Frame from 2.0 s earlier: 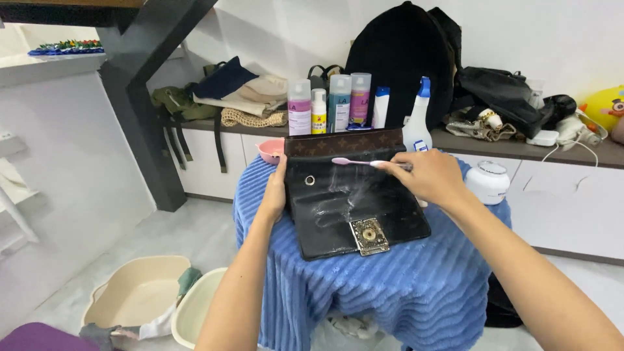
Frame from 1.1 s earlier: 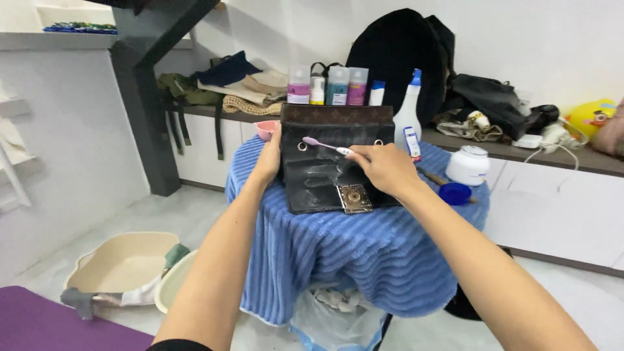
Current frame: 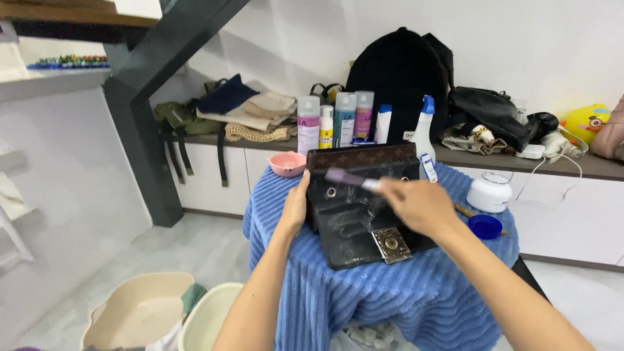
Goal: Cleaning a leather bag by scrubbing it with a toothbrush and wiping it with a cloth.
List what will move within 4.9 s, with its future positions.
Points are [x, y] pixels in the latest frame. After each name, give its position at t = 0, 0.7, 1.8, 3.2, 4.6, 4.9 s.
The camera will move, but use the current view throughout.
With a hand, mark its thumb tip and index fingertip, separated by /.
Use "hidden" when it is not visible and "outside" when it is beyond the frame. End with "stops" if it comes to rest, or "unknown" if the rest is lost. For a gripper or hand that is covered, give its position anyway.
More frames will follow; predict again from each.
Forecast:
pink and white toothbrush: [367, 182] [354, 191] [435, 193] [425, 197] [435, 195] [435, 199]
right hand: [383, 188]/[380, 188] [369, 192]/[373, 192] [457, 210]/[444, 194] [441, 219]/[427, 202] [455, 221]/[441, 200] [450, 221]/[438, 204]

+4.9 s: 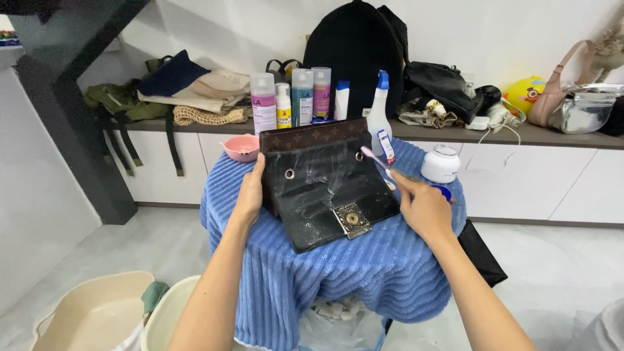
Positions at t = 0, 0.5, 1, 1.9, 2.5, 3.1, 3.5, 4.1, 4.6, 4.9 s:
pink and white toothbrush: [387, 170] [389, 173] [388, 182] [391, 180] [378, 185] [372, 186] [386, 183] [379, 161] [372, 166] [379, 166]
right hand: [401, 189]/[390, 174] [399, 187]/[395, 177] [397, 194]/[392, 185] [406, 197]/[396, 185] [392, 202]/[380, 190] [390, 199]/[378, 185] [401, 198]/[393, 188] [396, 189]/[381, 166] [390, 192]/[375, 171] [398, 194]/[384, 174]

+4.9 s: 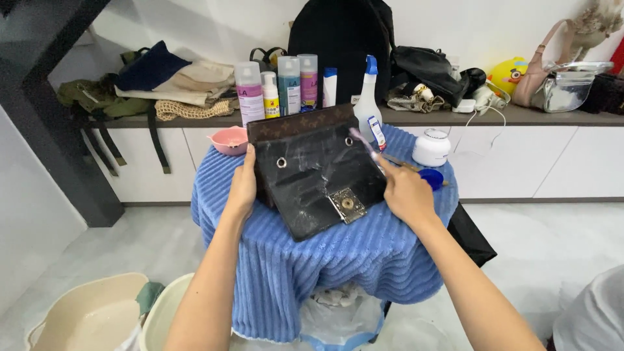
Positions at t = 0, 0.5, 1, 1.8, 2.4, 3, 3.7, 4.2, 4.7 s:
pink and white toothbrush: [371, 152] [368, 154] [388, 146] [406, 189] [380, 206] [348, 209] [332, 203] [327, 186] [327, 188]
right hand: [392, 179]/[377, 160] [387, 178]/[370, 162] [402, 173]/[391, 151] [421, 203]/[411, 193] [399, 218]/[390, 209] [365, 221]/[357, 213] [353, 221]/[340, 211] [345, 202]/[333, 193] [344, 206]/[336, 198]

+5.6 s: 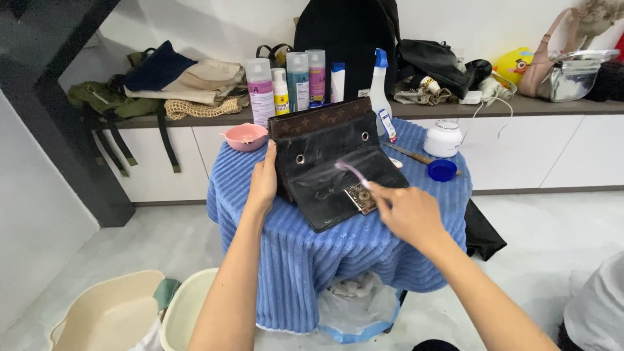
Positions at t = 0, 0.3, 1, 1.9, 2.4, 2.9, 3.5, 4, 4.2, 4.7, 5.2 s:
pink and white toothbrush: [364, 181] [384, 181] [403, 181] [308, 206] [215, 219] [401, 117] [417, 145] [409, 148] [409, 152] [409, 165] [409, 165]
left hand: [274, 139]/[285, 160] [275, 138]/[285, 158] [276, 138]/[281, 158] [207, 158]/[233, 149] [170, 315]/[198, 298] [160, 323]/[186, 307] [166, 321]/[189, 310] [176, 318]/[199, 308] [174, 319]/[196, 306] [166, 322]/[191, 310] [145, 331]/[166, 315]
right hand: [381, 197]/[371, 192] [397, 196]/[386, 189] [415, 193]/[412, 193] [322, 217]/[314, 208] [228, 241]/[227, 219] [399, 137]/[410, 125] [418, 158]/[418, 144] [415, 152]/[412, 139] [397, 142]/[392, 129] [234, 219]/[224, 212] [249, 228]/[245, 214]

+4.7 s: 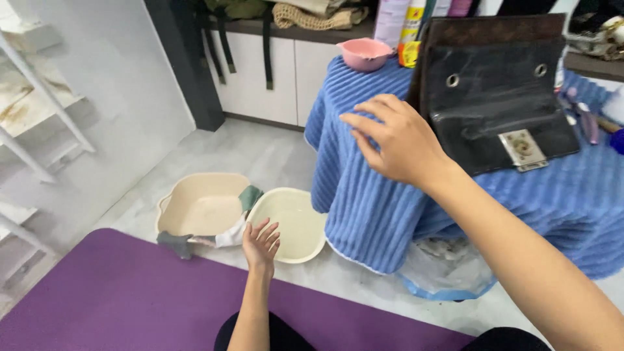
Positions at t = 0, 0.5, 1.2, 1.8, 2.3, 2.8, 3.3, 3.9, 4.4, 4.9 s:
black and brown leather bag: [495, 93] [495, 93] [495, 93] [495, 93] [495, 93] [495, 93] [495, 93] [457, 99] [444, 108] [452, 100]
green cleaning cloth: [251, 197] [251, 197] [251, 197] [254, 182] [283, 132] [387, 124] [512, 136] [568, 44] [483, 48] [449, 54]
left hand: [248, 223]/[267, 219] [231, 224]/[249, 217] [207, 212]/[208, 210] [264, 191]/[263, 190] [278, 119]/[275, 104] [421, 88]/[442, 61] [576, 121]/outside [417, 9]/outside [401, 40]/[411, 58] [398, 32]/[408, 63]
right hand: [355, 129]/[346, 118] [357, 147]/[353, 133] [357, 145]/[352, 126] [349, 144]/[345, 125] [347, 143]/[345, 125] [389, 154]/[384, 143] [497, 129]/[480, 127] [589, 52]/[584, 40] [466, 71]/[469, 38] [441, 80]/[424, 45]

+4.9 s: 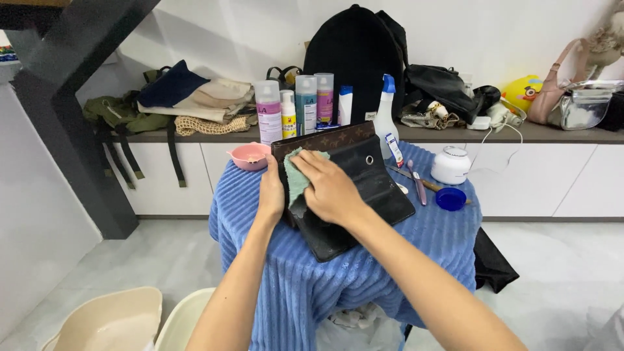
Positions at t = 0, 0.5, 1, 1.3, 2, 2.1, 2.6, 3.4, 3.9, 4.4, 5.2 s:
green cleaning cloth: [301, 173] [353, 156] [407, 147] [369, 150] [327, 162] [322, 165] [306, 183] [330, 229] [379, 208] [404, 171] [372, 181]
left hand: [271, 149]/[293, 164] [272, 158]/[294, 181] [273, 156]/[294, 182] [273, 158]/[296, 182] [276, 159]/[295, 180] [277, 158]/[295, 180] [273, 161]/[293, 171] [293, 160]/[293, 185] [288, 158]/[292, 183] [292, 159]/[292, 183] [297, 160]/[295, 184]
right hand: [313, 182]/[293, 157] [369, 163]/[357, 137] [415, 135]/[423, 134] [367, 142]/[380, 135] [314, 182]/[328, 150] [311, 186]/[323, 152] [307, 211]/[290, 173] [347, 249]/[320, 234] [402, 196]/[393, 194] [404, 161]/[403, 155] [363, 185]/[371, 179]

